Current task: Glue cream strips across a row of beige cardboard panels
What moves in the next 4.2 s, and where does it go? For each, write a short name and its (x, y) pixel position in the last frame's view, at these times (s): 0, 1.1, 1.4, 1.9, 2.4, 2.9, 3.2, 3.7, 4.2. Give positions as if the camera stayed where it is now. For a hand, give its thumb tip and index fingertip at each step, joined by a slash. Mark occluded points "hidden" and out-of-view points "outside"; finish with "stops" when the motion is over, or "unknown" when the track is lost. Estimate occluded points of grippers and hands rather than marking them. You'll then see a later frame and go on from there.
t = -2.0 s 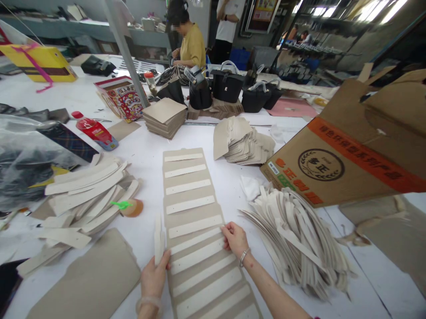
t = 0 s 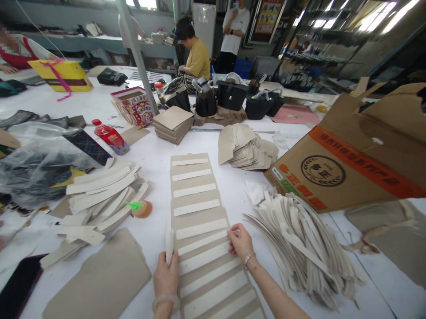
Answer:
bunch of cream strips: (169, 242) (165, 242) (200, 243) (194, 239) (164, 228) (170, 212) stops
narrow cream strip: hidden hidden hidden (205, 253) (198, 230) (201, 220) stops
left hand: (175, 252)/(174, 257) (175, 252)/(171, 253) (194, 260)/(192, 279) (200, 261)/(199, 264) (173, 236)/(171, 247) (176, 221)/(175, 227) stops
right hand: (230, 230)/(232, 232) (233, 240)/(233, 238) (215, 242)/(217, 232) (209, 243)/(213, 240) (222, 222)/(228, 225) (222, 217)/(227, 220) (222, 215)/(226, 219) (224, 213)/(227, 217) (224, 212)/(227, 216)

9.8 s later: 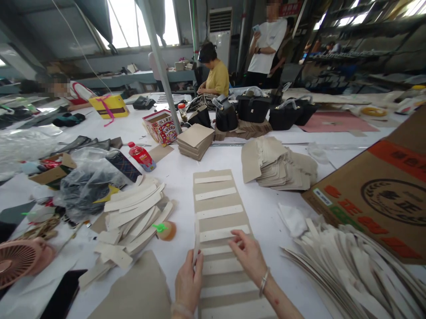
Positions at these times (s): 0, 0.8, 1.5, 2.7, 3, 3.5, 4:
bunch of cream strips: (196, 244) (194, 249) (190, 218) (189, 215) (190, 216) (190, 216) (187, 218)
narrow cream strip: hidden (220, 251) (222, 220) stops
left hand: (201, 257)/(202, 260) (198, 266)/(196, 278) (198, 226)/(197, 233) (197, 223)/(197, 233) (198, 222)/(197, 233) (199, 223)/(197, 231) (195, 224)/(193, 230)
right hand: (232, 241)/(231, 235) (240, 239)/(245, 245) (243, 217)/(247, 221) (243, 215)/(247, 221) (245, 216)/(247, 220) (244, 216)/(246, 220) (251, 215)/(251, 220)

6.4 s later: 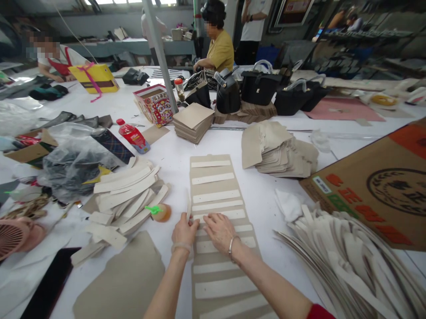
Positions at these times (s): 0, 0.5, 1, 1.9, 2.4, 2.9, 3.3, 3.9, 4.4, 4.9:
bunch of cream strips: (188, 206) (188, 205) (206, 211) (185, 200) (185, 182) stops
narrow cream strip: hidden hidden hidden (217, 201) (217, 182) stops
left hand: (196, 220)/(191, 219) (195, 219)/(192, 219) (205, 229)/(209, 237) (194, 206)/(193, 213) (192, 188)/(192, 195) stops
right hand: (207, 227)/(204, 218) (199, 241)/(200, 220) (209, 221)/(205, 207) (237, 195)/(242, 198) (235, 183)/(239, 186) stops

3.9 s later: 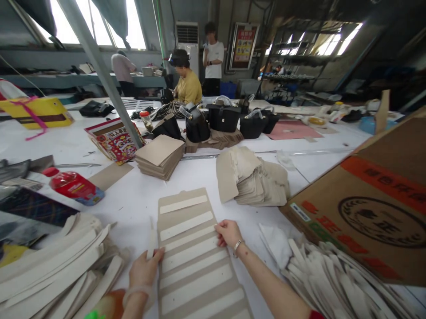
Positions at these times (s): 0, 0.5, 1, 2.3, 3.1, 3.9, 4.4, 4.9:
bunch of cream strips: (151, 239) (151, 239) (152, 240) (178, 229) (185, 241) (149, 240) (147, 214) (149, 215)
narrow cream strip: hidden hidden hidden hidden (194, 257) (187, 237) (184, 215) (185, 213)
left hand: (161, 248)/(158, 258) (162, 248)/(158, 257) (161, 249)/(159, 257) (174, 246)/(179, 253) (188, 260)/(192, 269) (160, 250)/(157, 258) (156, 224)/(153, 226) (158, 225)/(156, 225)
right hand: (215, 226)/(217, 229) (214, 226)/(216, 228) (214, 226)/(217, 229) (193, 231)/(194, 224) (195, 247)/(201, 256) (213, 219)/(216, 226) (207, 206)/(210, 210) (208, 205)/(211, 210)

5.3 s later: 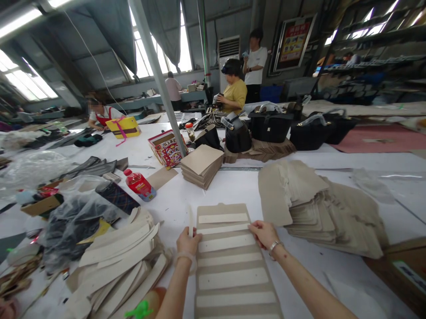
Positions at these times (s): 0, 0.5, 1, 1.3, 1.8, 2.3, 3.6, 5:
bunch of cream strips: (190, 222) (192, 221) (192, 220) (193, 220) (197, 221) (204, 219) (198, 222) (194, 221)

